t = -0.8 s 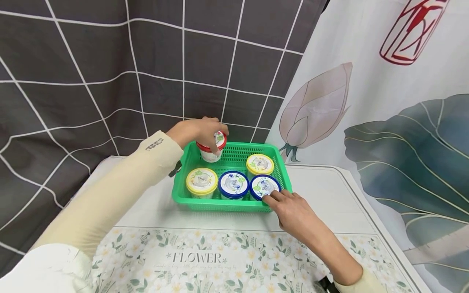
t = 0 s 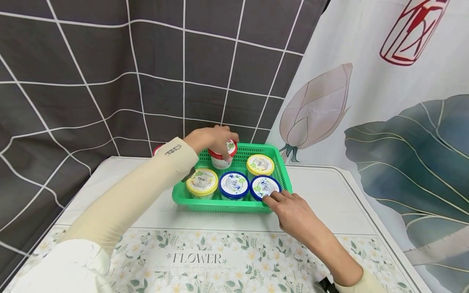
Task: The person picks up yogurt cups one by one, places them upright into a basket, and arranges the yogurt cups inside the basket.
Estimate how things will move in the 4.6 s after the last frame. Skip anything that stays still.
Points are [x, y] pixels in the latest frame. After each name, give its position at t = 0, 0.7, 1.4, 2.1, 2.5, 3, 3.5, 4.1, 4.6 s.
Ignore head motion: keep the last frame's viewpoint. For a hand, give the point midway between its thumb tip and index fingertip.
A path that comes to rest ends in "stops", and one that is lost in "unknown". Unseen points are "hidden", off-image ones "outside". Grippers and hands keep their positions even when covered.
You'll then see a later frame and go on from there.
red-lidded yogurt cup: [223, 153] [229, 160] [232, 163] stops
left hand: [237, 152] [243, 157] [245, 161] [248, 163] [248, 164] [248, 163] [247, 161] [241, 160] [233, 157]

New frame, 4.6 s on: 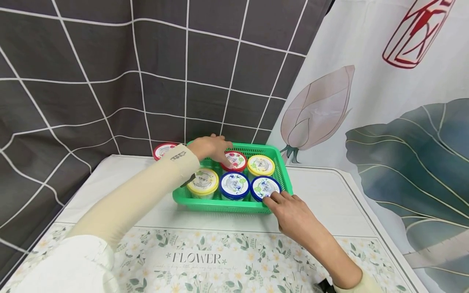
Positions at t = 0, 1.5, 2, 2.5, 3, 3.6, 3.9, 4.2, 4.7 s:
left hand: [234, 157] [211, 147] [196, 144] [184, 145] [179, 153] stops

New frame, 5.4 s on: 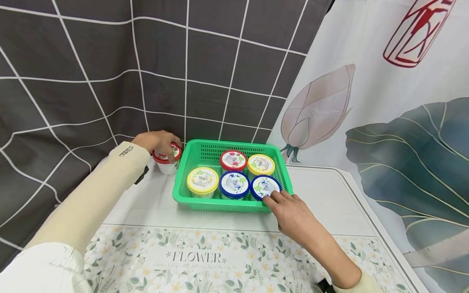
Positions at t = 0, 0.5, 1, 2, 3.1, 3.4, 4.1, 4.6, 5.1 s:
red-lidded yogurt cup: [168, 158] [164, 155] [160, 149] [167, 140] [178, 135] [184, 133] [202, 140] [205, 150] [205, 156]
left hand: [177, 154] [174, 151] [172, 145] [180, 136] [191, 132] [198, 132] [213, 140] [216, 148] [216, 155]

